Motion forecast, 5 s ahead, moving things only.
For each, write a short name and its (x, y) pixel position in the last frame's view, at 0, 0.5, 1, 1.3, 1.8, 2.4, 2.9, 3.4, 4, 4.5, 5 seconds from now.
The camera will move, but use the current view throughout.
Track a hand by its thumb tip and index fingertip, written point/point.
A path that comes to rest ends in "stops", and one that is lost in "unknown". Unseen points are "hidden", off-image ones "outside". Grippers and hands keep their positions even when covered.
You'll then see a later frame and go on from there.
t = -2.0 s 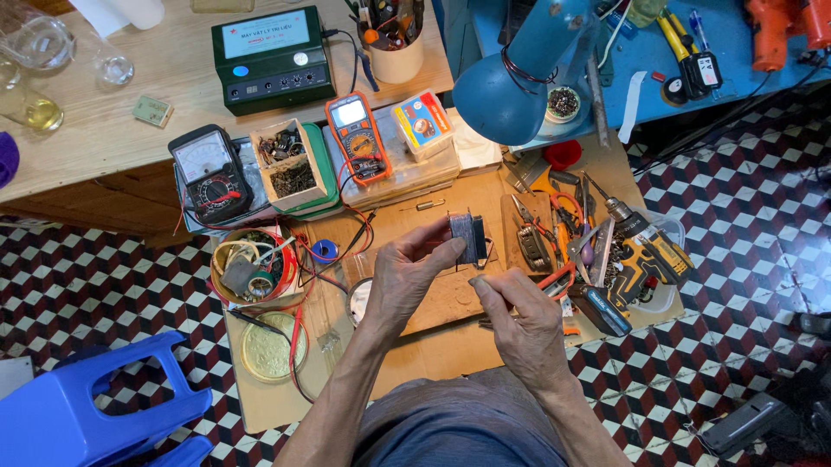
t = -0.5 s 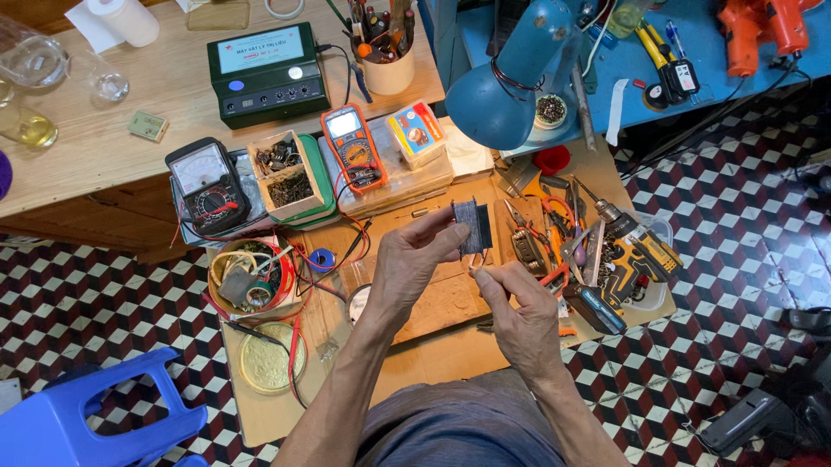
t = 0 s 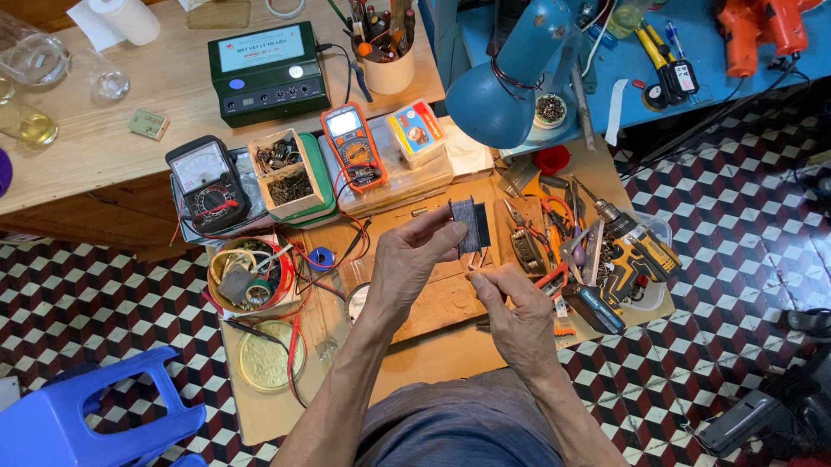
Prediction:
small black transformer bobbin with grey winding: (469, 226) (464, 225) (466, 233) (464, 237) (467, 273) (465, 271) (459, 260) (458, 231) (455, 225) (457, 232) (467, 261)
left hand: (459, 229)/(459, 207) (455, 228)/(452, 207) (456, 234)/(457, 213) (452, 238)/(455, 217) (455, 274)/(452, 254) (454, 274)/(455, 255) (450, 260)/(453, 242) (446, 232)/(445, 215) (443, 227)/(446, 210) (444, 233)/(445, 215) (455, 262)/(460, 245)
right hand: (475, 281)/(473, 280) (475, 290)/(469, 290) (468, 275)/(467, 272) (466, 269)/(466, 266) (473, 219)/(472, 214) (469, 221)/(468, 221) (476, 243)/(474, 236) (472, 287)/(473, 289) (471, 291)/(470, 293) (467, 276)/(464, 274) (467, 244)/(460, 241)

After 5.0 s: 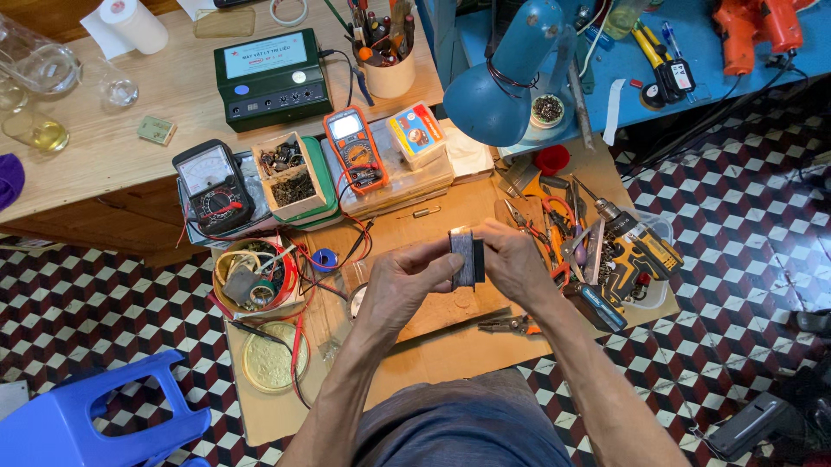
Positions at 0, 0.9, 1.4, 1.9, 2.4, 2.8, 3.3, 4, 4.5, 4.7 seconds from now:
small black transformer bobbin with grey winding: (466, 258) (465, 269) (462, 263) (455, 242) (447, 224) (450, 227) (454, 231) (458, 272) stops
left hand: (454, 260)/(460, 244) (454, 270)/(457, 254) (450, 265)/(456, 248) (447, 240)/(449, 226) (435, 225)/(438, 210) (437, 231)/(438, 214) (440, 232)/(443, 215) (448, 272)/(452, 257) (444, 272)/(445, 255) (442, 268)/(445, 253)
right hand: (467, 242)/(460, 239) (468, 211)/(471, 211) (467, 223)/(471, 227) (464, 279)/(467, 277) (468, 292)/(464, 292) (462, 284)/(459, 286) (457, 272)/(454, 269) (456, 232)/(454, 233) stops

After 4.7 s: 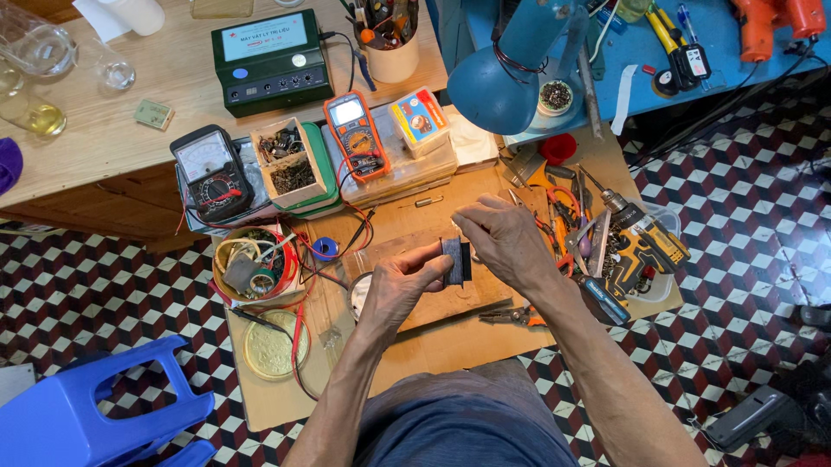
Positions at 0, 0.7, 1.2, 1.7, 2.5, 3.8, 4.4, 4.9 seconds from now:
small black transformer bobbin with grey winding: (456, 261) (445, 240) (448, 213) (455, 220) (461, 241) (457, 267) (449, 236) (445, 223)
left hand: (444, 259)/(447, 244) (438, 240)/(442, 226) (437, 212)/(439, 201) (443, 219)/(446, 204) (449, 240)/(455, 228) (445, 267)/(449, 251) (438, 232)/(442, 220) (438, 234)/(428, 207)
right hand: (458, 219)/(461, 220) (455, 246)/(461, 249) (471, 278)/(469, 277) (467, 271)/(463, 272) (474, 249)/(467, 250) (460, 228)/(464, 229) (462, 283)/(461, 278) (469, 286)/(472, 287)

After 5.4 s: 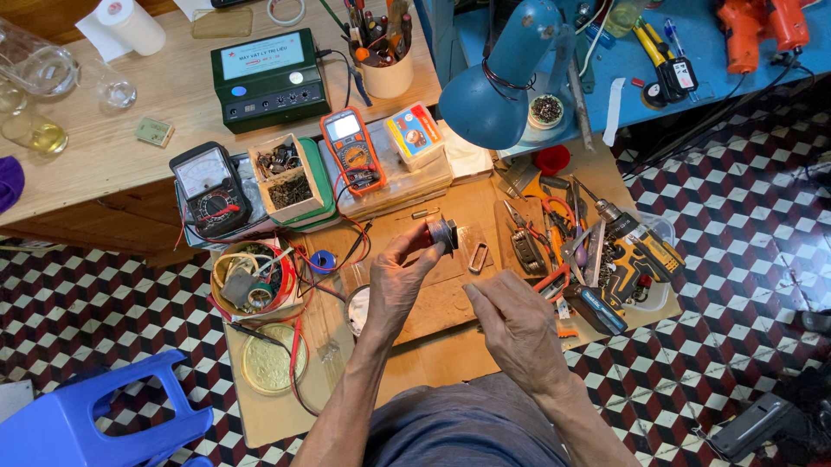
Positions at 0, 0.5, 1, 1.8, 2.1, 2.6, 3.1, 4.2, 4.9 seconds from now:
small black transformer bobbin with grey winding: (441, 235) (435, 231) (450, 224) (460, 239) (457, 272) (452, 277) (450, 272) (444, 225) (442, 229)
left hand: (438, 248)/(430, 220) (428, 237)/(421, 217) (437, 223)/(444, 213) (445, 236)/(456, 229) (447, 271)/(453, 256) (440, 274)/(445, 259) (438, 271)/(442, 258) (430, 222)/(437, 211) (429, 224)/(433, 212)
right hand: (472, 293)/(474, 292) (473, 298)/(474, 300) (469, 295)/(472, 298) (465, 270)/(467, 271) (456, 233)/(453, 230) (454, 233)/(453, 230) (454, 238)/(456, 235) (463, 290)/(463, 286) (458, 294)/(459, 293)

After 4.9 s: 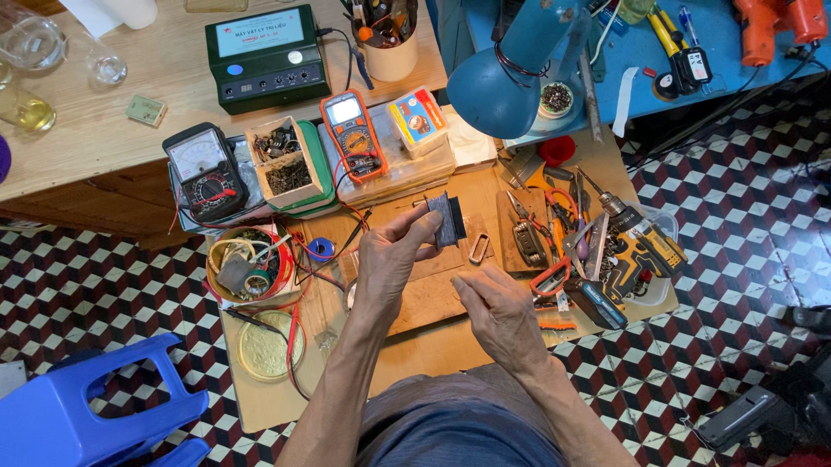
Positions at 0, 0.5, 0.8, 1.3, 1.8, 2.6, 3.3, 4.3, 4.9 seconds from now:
small black transformer bobbin with grey winding: (445, 219) (446, 259) (434, 255) (432, 273) (438, 287) (434, 288) (435, 259) (461, 268) (463, 260)
left hand: (432, 214)/(435, 202) (433, 256)/(439, 238) (414, 249)/(431, 241) (413, 270)/(426, 262) (424, 281)/(442, 272) (429, 288)/(435, 271) (427, 254)/(437, 247) (453, 264)/(457, 256) (453, 258)/(458, 249)
right hand: (459, 286)/(460, 285) (454, 231)/(449, 231) (455, 235)/(452, 231) (451, 245)/(454, 240) (448, 254)/(451, 250) (475, 254)/(475, 247) (480, 230)/(477, 228) (473, 207)/(473, 207) (473, 200)/(475, 202)

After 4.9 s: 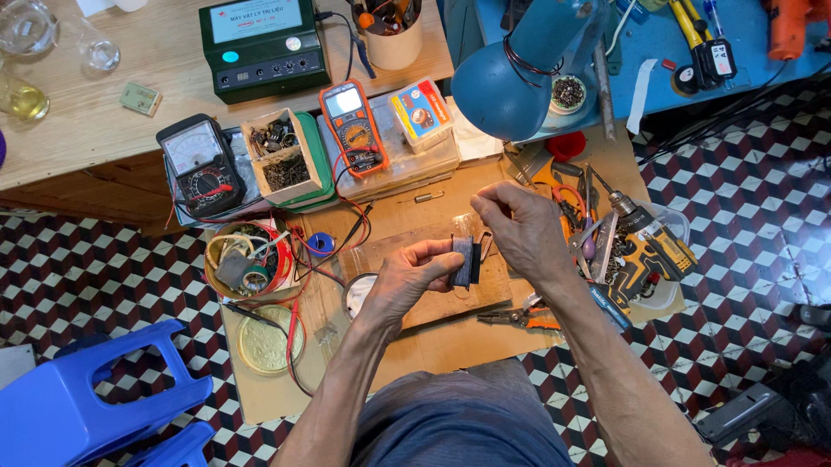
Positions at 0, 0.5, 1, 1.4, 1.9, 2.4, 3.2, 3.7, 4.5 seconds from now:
small black transformer bobbin with grey winding: (465, 261) (457, 251) (456, 232) (456, 228) (454, 228) (453, 226) (457, 214) (447, 208) (448, 210)
left hand: (455, 259)/(460, 248) (451, 250)/(452, 239) (453, 244)/(449, 220) (455, 242)/(448, 219) (453, 246)/(447, 220) (451, 242)/(445, 219) (445, 212)/(445, 201) (435, 209)/(435, 188) (438, 216)/(434, 191)
right hand: (476, 201)/(479, 203) (469, 236)/(474, 232) (474, 264)/(478, 258) (481, 266)/(486, 265) (483, 259)/(488, 258) (473, 266)/(479, 263) (474, 270)/(475, 267) (470, 276)/(470, 274) (471, 284)/(471, 280)

